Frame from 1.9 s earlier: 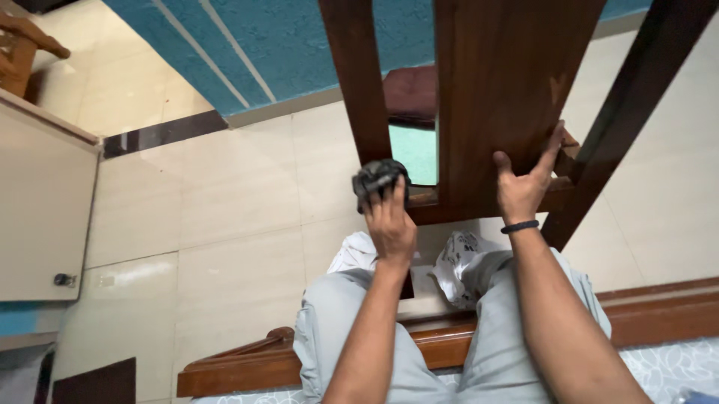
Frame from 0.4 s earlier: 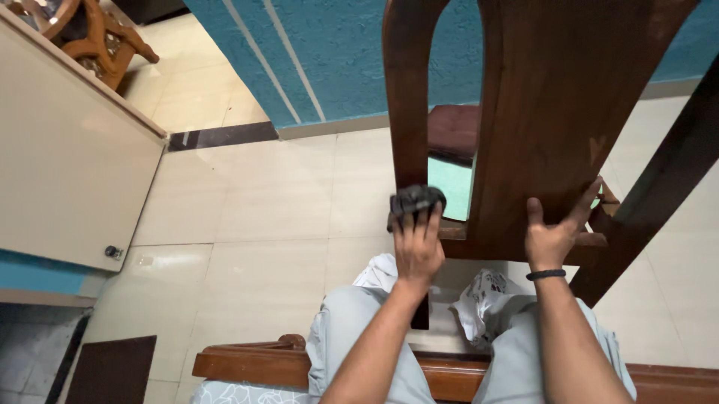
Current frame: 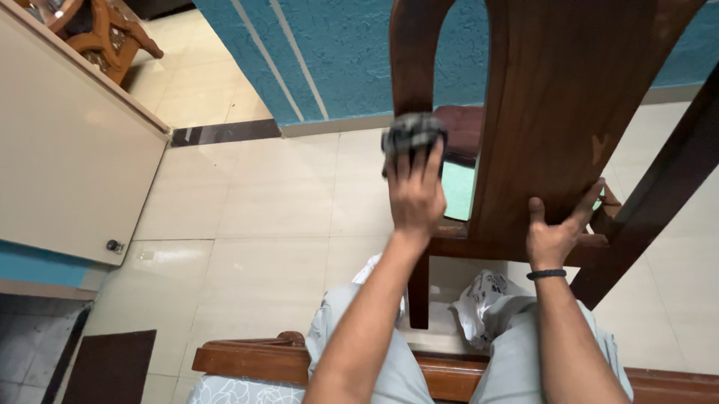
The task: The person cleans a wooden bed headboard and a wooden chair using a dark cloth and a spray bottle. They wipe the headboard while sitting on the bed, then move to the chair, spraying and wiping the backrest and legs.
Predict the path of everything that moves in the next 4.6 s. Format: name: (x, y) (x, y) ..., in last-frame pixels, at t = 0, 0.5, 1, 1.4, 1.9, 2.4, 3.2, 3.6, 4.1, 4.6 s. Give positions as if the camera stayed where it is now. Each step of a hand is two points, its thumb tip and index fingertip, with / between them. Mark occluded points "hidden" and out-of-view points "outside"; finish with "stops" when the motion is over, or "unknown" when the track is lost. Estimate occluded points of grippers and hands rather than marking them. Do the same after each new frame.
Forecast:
dark checked cloth: (413, 137) (413, 111) (418, 183) (415, 149) (418, 89) (417, 172) (413, 122) (416, 114) (417, 59) (413, 54)
left hand: (428, 175)/(438, 140) (423, 155)/(437, 116) (428, 212)/(441, 183) (422, 183)/(439, 154) (418, 133)/(442, 102) (419, 201)/(439, 176) (417, 160)/(438, 130) (422, 152)/(441, 118) (427, 107)/(446, 66) (425, 102)/(438, 56)
right hand: (525, 196)/(603, 181) (529, 195)/(601, 180) (529, 198)/(599, 181) (533, 200)/(598, 186) (535, 202)/(598, 184) (535, 206)/(596, 189) (529, 199)/(594, 180) (524, 200)/(599, 176) (507, 208)/(593, 177) (507, 208)/(594, 179)

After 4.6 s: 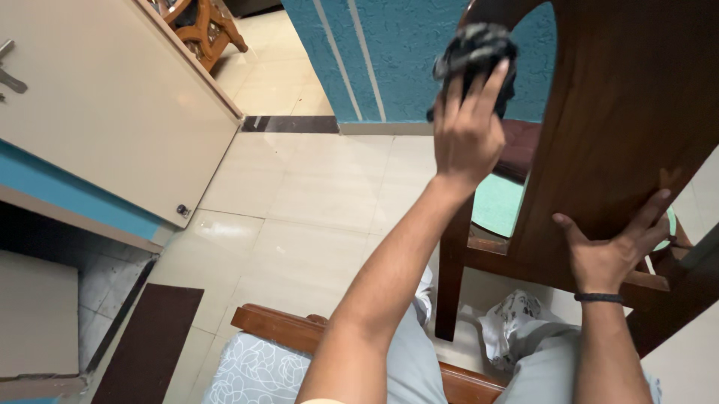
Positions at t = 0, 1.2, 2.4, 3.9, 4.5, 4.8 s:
dark checked cloth: (476, 58) (477, 69) outside (685, 18) (647, 80) (650, 18)
left hand: (482, 105)/(501, 61) (482, 117)/(501, 70) outside (646, 85)/(716, 40) (606, 116)/(655, 87) (621, 84)/(669, 51)
right hand: (556, 226)/(660, 207) (557, 221)/(675, 199) stops

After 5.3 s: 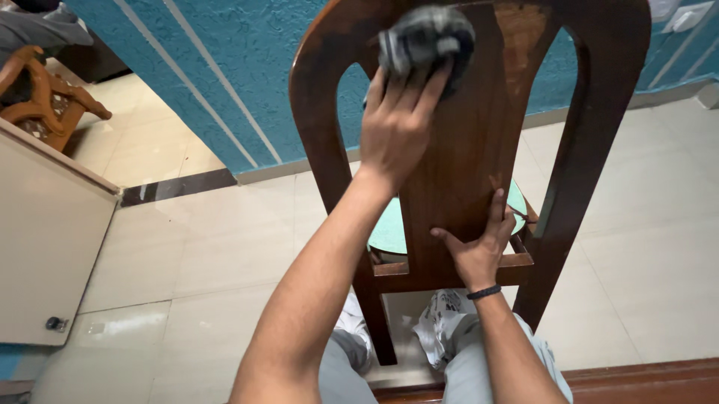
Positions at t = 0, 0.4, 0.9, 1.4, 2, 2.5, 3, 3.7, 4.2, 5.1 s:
dark checked cloth: (426, 45) (473, 172) (485, 169) (520, 78) (477, 135) (375, 62) (393, 85) (365, 65) (412, 187) (462, 120)
left hand: (422, 101)/(445, 70) (458, 198)/(471, 191) (467, 203)/(489, 195) (492, 135)/(518, 108) (450, 181)/(464, 167) (384, 110)/(396, 85) (394, 127)/(409, 102) (383, 104)/(394, 72) (410, 207)/(426, 186) (448, 150)/(475, 124)
right hand: (432, 234)/(504, 192) (433, 234)/(504, 193) (443, 231)/(503, 192) (435, 230)/(507, 189) (434, 233)/(507, 193) (432, 232)/(505, 192) (432, 231)/(506, 189) (432, 230)/(506, 190) (433, 232)/(508, 193) (520, 212)/(513, 188)

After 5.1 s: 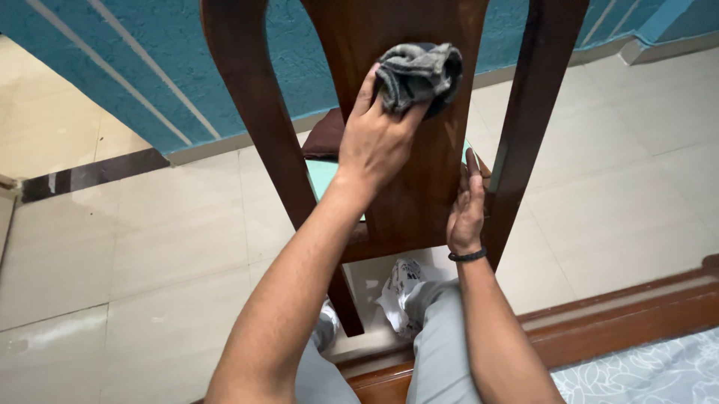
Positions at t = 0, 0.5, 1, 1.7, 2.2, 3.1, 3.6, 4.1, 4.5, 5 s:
dark checked cloth: (418, 76) (441, 169) (428, 138) (378, 174) (370, 146) (381, 192) (384, 162) (415, 218) (409, 144) (444, 134)
left hand: (403, 112)/(431, 81) (417, 188)/(444, 179) (411, 172)/(435, 150) (385, 198)/(391, 178) (377, 184)/(382, 163) (392, 215)/(390, 195) (409, 188)/(401, 164) (416, 235)/(426, 227) (418, 171)/(423, 155) (436, 159)/(452, 144)
right hand: (479, 176)/(471, 150) (490, 177)/(471, 151) (463, 170)/(445, 176) (461, 171)/(444, 179) (462, 172)/(445, 174) (461, 171)/(445, 172) (459, 168)/(441, 173) (460, 170)/(445, 186) (477, 171)/(451, 166) (490, 176)/(453, 166)

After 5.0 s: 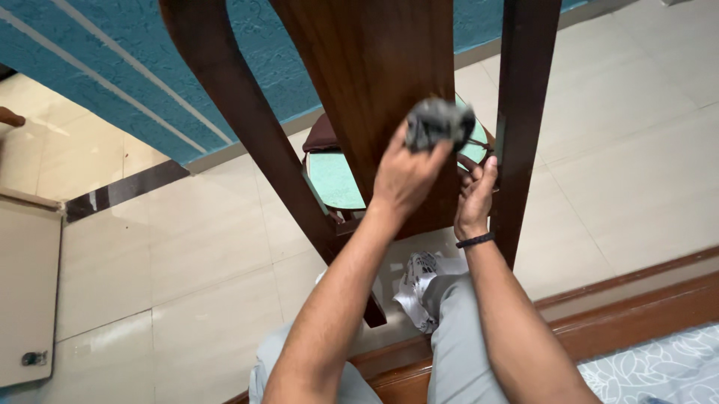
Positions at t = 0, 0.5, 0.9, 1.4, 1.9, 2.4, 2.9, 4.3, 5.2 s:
dark checked cloth: (439, 125) (458, 179) (451, 124) (454, 92) (462, 163) (446, 191) (426, 227) (353, 235) (354, 234)
left hand: (433, 152)/(449, 135) (448, 198)/(461, 191) (454, 154)/(465, 139) (449, 119)/(460, 106) (451, 183)/(461, 178) (450, 212)/(459, 203) (428, 250)/(435, 244) (374, 256)/(366, 235) (378, 260)/(369, 234)
right hand: (497, 163)/(458, 154) (500, 163)/(458, 160) (500, 163)/(458, 157) (496, 161)/(454, 157) (503, 164)/(463, 153) (507, 158)/(459, 155) (464, 163)/(452, 174) (467, 160)/(454, 154) (402, 203)/(476, 158)

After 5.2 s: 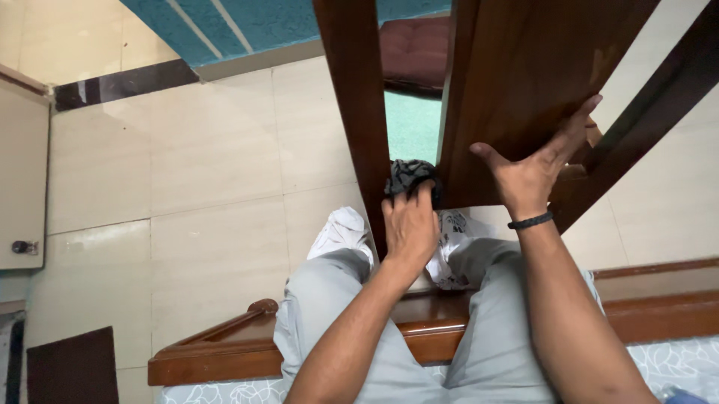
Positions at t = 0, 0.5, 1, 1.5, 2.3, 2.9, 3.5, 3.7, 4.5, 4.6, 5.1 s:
dark checked cloth: (411, 180) (412, 172) (411, 175) (410, 178) (411, 176) (380, 210) (398, 186) (401, 189) (400, 188) (399, 188) (403, 193)
left hand: (432, 212)/(429, 182) (436, 203)/(424, 169) (435, 205)/(427, 162) (435, 209)/(428, 167) (436, 207)/(425, 164) (382, 206)/(368, 164) (424, 208)/(420, 169) (423, 218)/(423, 168) (416, 213)/(416, 169) (417, 210)/(417, 170) (419, 217)/(419, 175)

